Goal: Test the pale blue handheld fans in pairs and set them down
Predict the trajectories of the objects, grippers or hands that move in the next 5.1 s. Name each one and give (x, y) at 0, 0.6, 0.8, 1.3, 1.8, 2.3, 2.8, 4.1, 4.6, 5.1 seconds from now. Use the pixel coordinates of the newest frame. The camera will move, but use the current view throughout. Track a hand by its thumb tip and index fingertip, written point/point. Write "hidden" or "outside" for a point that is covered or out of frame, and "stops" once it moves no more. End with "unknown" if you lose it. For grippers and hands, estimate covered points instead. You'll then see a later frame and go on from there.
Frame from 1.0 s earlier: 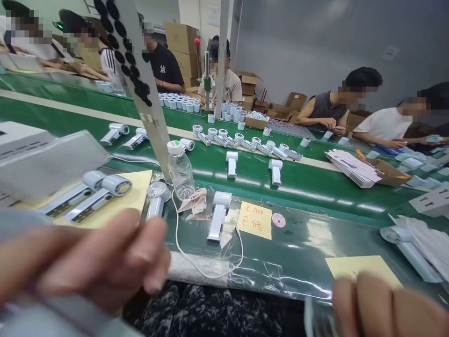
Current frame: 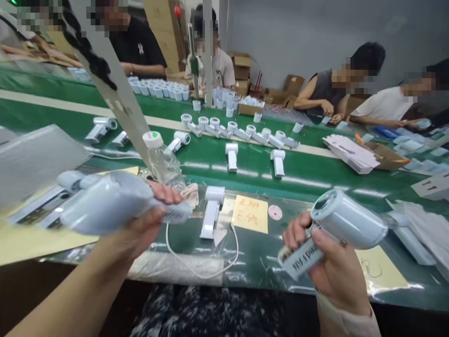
pale blue handheld fan: (123, 204) (258, 242) (265, 237) (365, 209) (376, 226) stops
pale blue handheld fan: (330, 234) (274, 261) (281, 258) (378, 212) (398, 231) stops
pale blue handheld fan: (279, 162) (279, 162) (279, 162) (279, 162) (285, 153) (257, 152) (230, 211) (197, 210) (204, 213) (248, 241)
pale blue handheld fan: (232, 155) (232, 155) (232, 155) (232, 155) (232, 155) (242, 156) (198, 232) (155, 227) (169, 237) (194, 244)
white charging cable: (203, 276) (203, 276) (203, 276) (203, 276) (203, 276) (203, 276) (203, 276) (186, 310) (192, 312) (179, 224)
left hand: (158, 201)/(158, 192) (241, 219)/(242, 196) (251, 221)/(251, 201) (218, 222)/(222, 213) (211, 225)/(222, 220) (211, 228)/(219, 225) (206, 205)/(224, 206) (134, 209)/(184, 216) (138, 239)/(194, 226) (199, 227)/(209, 206)
right hand: (306, 232)/(299, 224) (263, 231)/(253, 209) (243, 249)/(241, 214) (363, 219)/(372, 203) (269, 167)/(272, 165) (247, 169)/(252, 166) (229, 260)/(223, 232) (204, 269)/(205, 281) (214, 257)/(215, 273) (232, 256)/(230, 225)

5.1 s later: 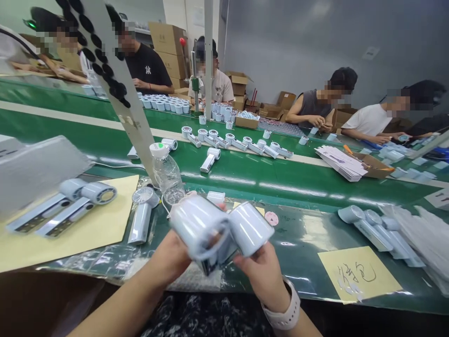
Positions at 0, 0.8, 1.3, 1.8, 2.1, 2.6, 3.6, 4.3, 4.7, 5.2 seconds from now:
pale blue handheld fan: (246, 234) (244, 230) (247, 230) (246, 237) (248, 234) (249, 237) (252, 241) (253, 248) (249, 245) (251, 244)
pale blue handheld fan: (200, 232) (208, 221) (209, 227) (206, 231) (208, 231) (209, 232) (218, 239) (217, 237) (221, 243) (220, 243)
left hand: (202, 225)/(210, 207) (212, 240)/(218, 219) (211, 245)/(221, 220) (211, 238)/(219, 228) (212, 241)/(219, 228) (219, 239)/(218, 230) (219, 249)/(224, 227) (214, 236)/(221, 226) (220, 243)/(222, 228) (219, 246)/(218, 231)
right hand: (232, 253)/(229, 226) (240, 243)/(230, 230) (241, 243)/(233, 229) (240, 245)/(232, 231) (249, 239)/(235, 229) (252, 234)/(236, 236) (261, 231)/(245, 235) (262, 232)/(243, 243) (258, 227)/(248, 222) (257, 234)/(246, 223)

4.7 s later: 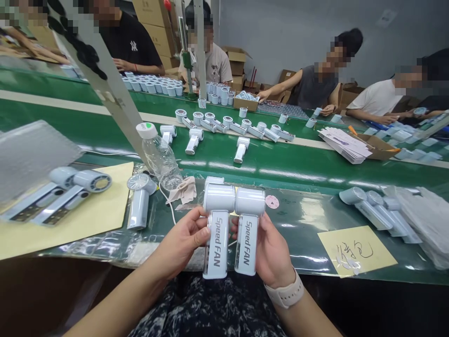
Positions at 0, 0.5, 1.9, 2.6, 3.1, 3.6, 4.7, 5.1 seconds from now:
pale blue handheld fan: (248, 229) (249, 228) (297, 225) (260, 223) (350, 192) (356, 202) stops
pale blue handheld fan: (217, 228) (218, 229) (90, 217) (248, 214) (330, 189) (339, 201) stops
pale blue handheld fan: (214, 181) (214, 181) (214, 181) (214, 181) (209, 193) (209, 197) (192, 199) (185, 203)
pale blue handheld fan: (241, 149) (241, 149) (241, 149) (241, 149) (241, 149) (262, 133) (209, 191) (206, 190)
white charging cable: (173, 213) (173, 213) (173, 213) (173, 213) (173, 213) (173, 213) (201, 284) (188, 289)
left hand: (217, 228)/(220, 213) (216, 231)/(216, 217) (118, 231)/(120, 213) (246, 217)/(235, 181) (215, 195)/(209, 190) (211, 200)/(203, 182) (172, 192)/(201, 195) (158, 204)/(199, 202)
right hand: (257, 212)/(247, 207) (256, 218)/(245, 208) (295, 245)/(284, 226) (221, 254)/(246, 195) (339, 204)/(347, 191) (253, 162)/(257, 157) (204, 242)/(204, 247) (205, 236)/(205, 253)

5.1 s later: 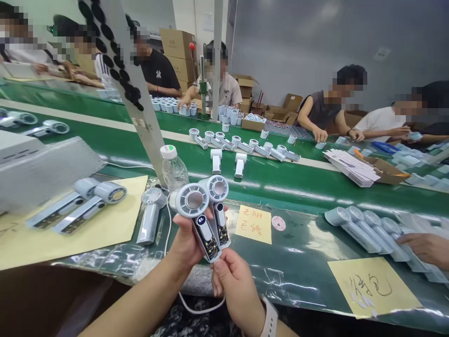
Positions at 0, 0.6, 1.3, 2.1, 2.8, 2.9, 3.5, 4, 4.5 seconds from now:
pale blue handheld fan: (200, 221) (198, 231) (222, 245) (219, 230) (220, 234) (220, 234) (219, 237) (216, 240) (217, 244)
pale blue handheld fan: (220, 210) (217, 216) (242, 214) (255, 237) (250, 239) (250, 240) (250, 246) (251, 247) (253, 250)
white charging cable: (200, 312) (204, 311) (230, 279) stops
left hand: (179, 221)/(212, 221) (173, 232)/(209, 229) (216, 250)/(221, 230) (227, 247)/(229, 227) (226, 251)/(230, 230) (227, 252)/(229, 232) (224, 248)/(226, 247) (223, 249)/(225, 243) (225, 263)/(224, 244)
right hand: (216, 256)/(213, 274) (225, 248)/(223, 270) (238, 252)/(234, 227) (249, 247)/(246, 237) (244, 252)/(240, 241) (245, 252)/(240, 241) (246, 252)/(240, 242) (249, 249)/(240, 246) (255, 247)/(244, 245)

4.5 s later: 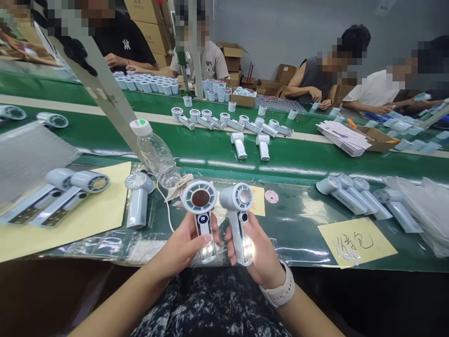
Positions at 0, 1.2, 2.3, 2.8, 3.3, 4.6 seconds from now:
pale blue handheld fan: (203, 220) (218, 219) (209, 255) hidden (125, 217) (279, 188)
pale blue handheld fan: (240, 222) (246, 221) (251, 246) (319, 237) (341, 239) (302, 181)
left hand: (214, 236)/(213, 220) (219, 231)/(226, 215) (221, 240)/(231, 239) (204, 208)/(192, 199) (172, 233)/(161, 220) (230, 208)/(224, 193)
right hand: (244, 219)/(234, 219) (257, 215)/(245, 215) (237, 261)/(239, 223) (273, 221)/(274, 215) (317, 258)/(300, 239) (283, 201)/(293, 176)

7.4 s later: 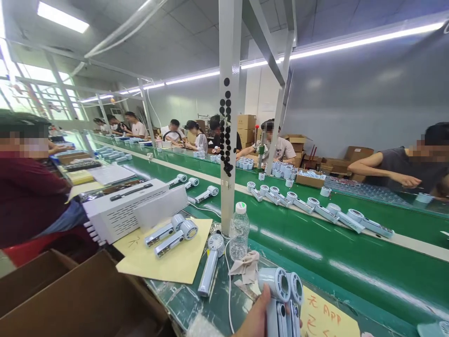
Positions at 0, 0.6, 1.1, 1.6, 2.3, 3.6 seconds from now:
pale blue handheld fan: (295, 301) (292, 301) (280, 279) (277, 278) (274, 278) (311, 319)
pale blue handheld fan: (275, 300) (273, 298) (259, 287) (255, 283) (251, 282) hidden
white charging cable: (230, 304) (230, 304) outside outside outside outside
left hand: (263, 279)/(288, 310) (263, 280)/(288, 309) (247, 275)/(270, 281) (249, 271)/(272, 288) (242, 266)/(267, 286) unknown

